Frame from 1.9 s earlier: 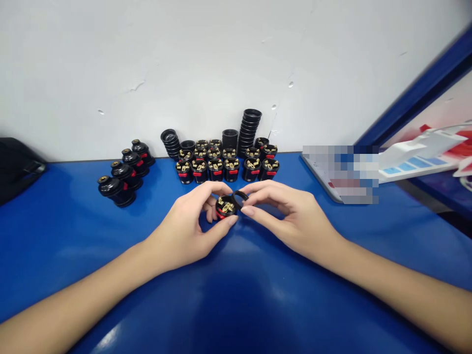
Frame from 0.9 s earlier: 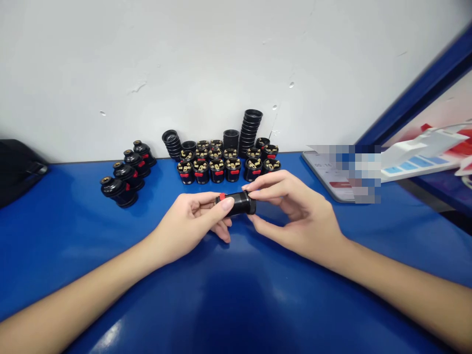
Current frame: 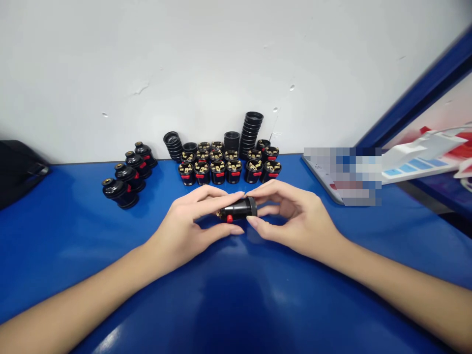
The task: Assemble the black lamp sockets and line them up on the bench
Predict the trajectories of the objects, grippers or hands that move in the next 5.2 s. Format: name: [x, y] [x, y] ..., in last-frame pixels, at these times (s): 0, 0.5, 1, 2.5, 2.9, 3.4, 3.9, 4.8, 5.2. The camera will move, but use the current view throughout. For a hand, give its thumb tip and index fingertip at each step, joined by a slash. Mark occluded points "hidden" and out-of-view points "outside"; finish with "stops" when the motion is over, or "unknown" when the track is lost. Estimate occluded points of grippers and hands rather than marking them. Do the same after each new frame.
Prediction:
left hand: [237, 223]/[246, 194] [229, 219]/[240, 187] [226, 204]/[228, 194] [227, 204]/[232, 192] [229, 204]/[231, 188] [227, 201]/[230, 188] [235, 216]/[228, 181] [234, 213]/[233, 191] [230, 203]/[231, 191]

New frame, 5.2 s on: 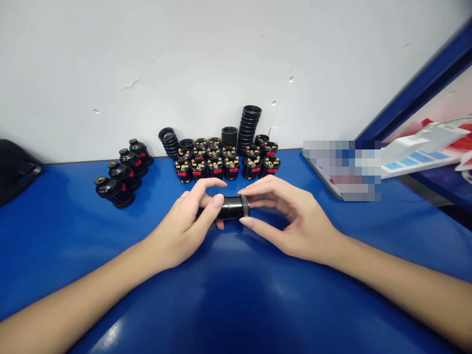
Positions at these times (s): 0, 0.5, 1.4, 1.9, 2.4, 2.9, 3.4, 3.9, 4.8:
black threaded ring: [245, 206] [245, 204] [244, 207] [244, 209] [248, 210] [235, 222] [237, 223] [237, 217] [254, 206]
black domed socket cap: [166, 135] [166, 135] [166, 135] [166, 135] [166, 135] [166, 135] [170, 135] [189, 135] [222, 205]
left hand: [227, 201]/[228, 188] [233, 213]/[227, 180] [225, 201]/[230, 189] [224, 210]/[225, 194] [230, 214]/[229, 191] [181, 155]/[180, 147] [171, 140]/[174, 146] [186, 142]/[186, 145] [228, 219]/[223, 195]
right hand: [244, 221]/[240, 200] [244, 220]/[241, 198] [243, 222]/[239, 200] [242, 223]/[239, 202] [242, 222]/[239, 209] [241, 225]/[233, 214] [239, 230]/[233, 214] [243, 220]/[235, 199] [246, 214]/[231, 195]

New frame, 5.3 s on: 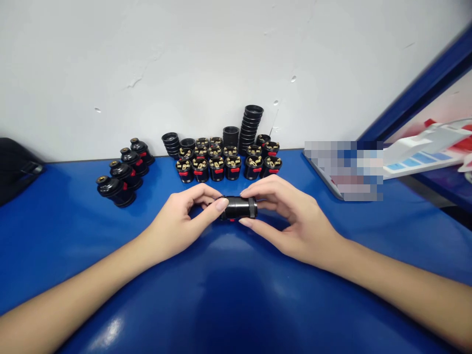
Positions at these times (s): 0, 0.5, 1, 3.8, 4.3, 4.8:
black socket body with red switch: [238, 207] [239, 206] [237, 210] hidden [100, 211] [100, 211]
black threaded ring: [252, 207] [254, 203] [252, 205] hidden hidden [109, 218]
black domed socket cap: [222, 206] [221, 207] [219, 209] hidden [83, 206] [83, 206]
left hand: [228, 201]/[227, 204] [228, 217]/[230, 197] [226, 214]/[230, 186] unknown
right hand: [245, 221]/[242, 201] [243, 215]/[241, 198] [242, 214]/[241, 200] [240, 218]/[235, 211] stops

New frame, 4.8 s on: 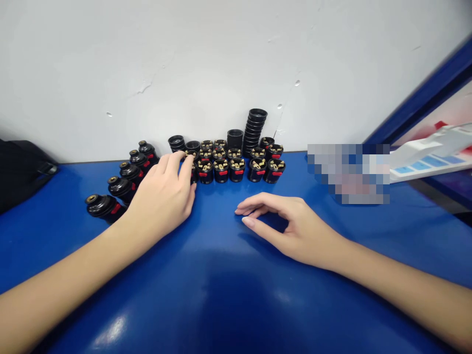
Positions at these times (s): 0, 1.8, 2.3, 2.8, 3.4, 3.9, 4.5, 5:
black socket body with red switch: [192, 173] [240, 204] [240, 205] [238, 210] stops
black domed socket cap: [176, 142] hidden [182, 129] [220, 196] hidden hidden hidden hidden
black threaded ring: [235, 133] [235, 133] [235, 133] [235, 133] [235, 133] [235, 133] [233, 134] [232, 146]
right hand: [245, 221]/[239, 213] [243, 223]/[241, 196] [244, 224]/[242, 198] [245, 225]/[239, 204] [257, 215]/[239, 200] [243, 155]/[231, 144] [227, 150]/[228, 145] [222, 151]/[221, 145]

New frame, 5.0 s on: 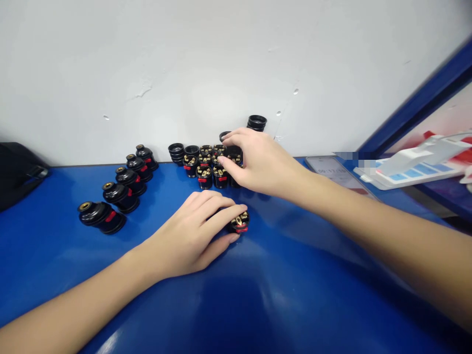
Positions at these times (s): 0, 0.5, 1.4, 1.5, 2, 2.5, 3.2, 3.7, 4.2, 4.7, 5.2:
black socket body with red switch: [239, 221] [239, 225] [238, 226] [236, 224] [238, 211] [239, 220] [238, 222] [240, 224] stops
black threaded ring: [233, 152] [250, 195] [254, 208] [253, 207] [257, 211] [255, 220] [258, 220] [259, 222] [261, 223] [259, 219] [262, 224]
left hand: [233, 234]/[247, 211] [234, 235]/[247, 215] [235, 238]/[249, 217] [234, 237]/[246, 217] [240, 218]/[235, 201] [245, 204]/[234, 225] [237, 234]/[239, 214] [235, 229]/[239, 207] [237, 231]/[238, 202] [238, 238]/[240, 204] [243, 244]/[241, 204]
right hand: [223, 158]/[222, 151] [256, 220]/[244, 205] [257, 218]/[243, 206] [257, 215]/[247, 196] [260, 225]/[258, 205] [261, 230]/[257, 227] [257, 236]/[255, 210] [257, 235]/[256, 212] [258, 236]/[259, 213] [256, 237]/[258, 211] [258, 237]/[259, 215]

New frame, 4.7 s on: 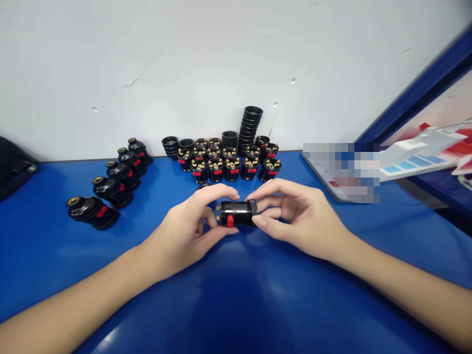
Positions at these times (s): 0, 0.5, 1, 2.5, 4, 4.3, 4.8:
black socket body with red switch: [235, 213] [234, 216] [238, 214] [234, 219] stops
black threaded ring: [252, 211] [254, 216] [256, 214] [252, 219] stops
left hand: [232, 231]/[233, 196] [236, 236]/[234, 196] [234, 233]/[233, 194] [235, 230]/[236, 190] [230, 220]/[238, 193] [235, 225]/[236, 188] [234, 227]/[236, 188]
right hand: [249, 229]/[252, 203] [250, 230]/[252, 207] [251, 229]/[254, 206] [252, 234]/[250, 212] stops

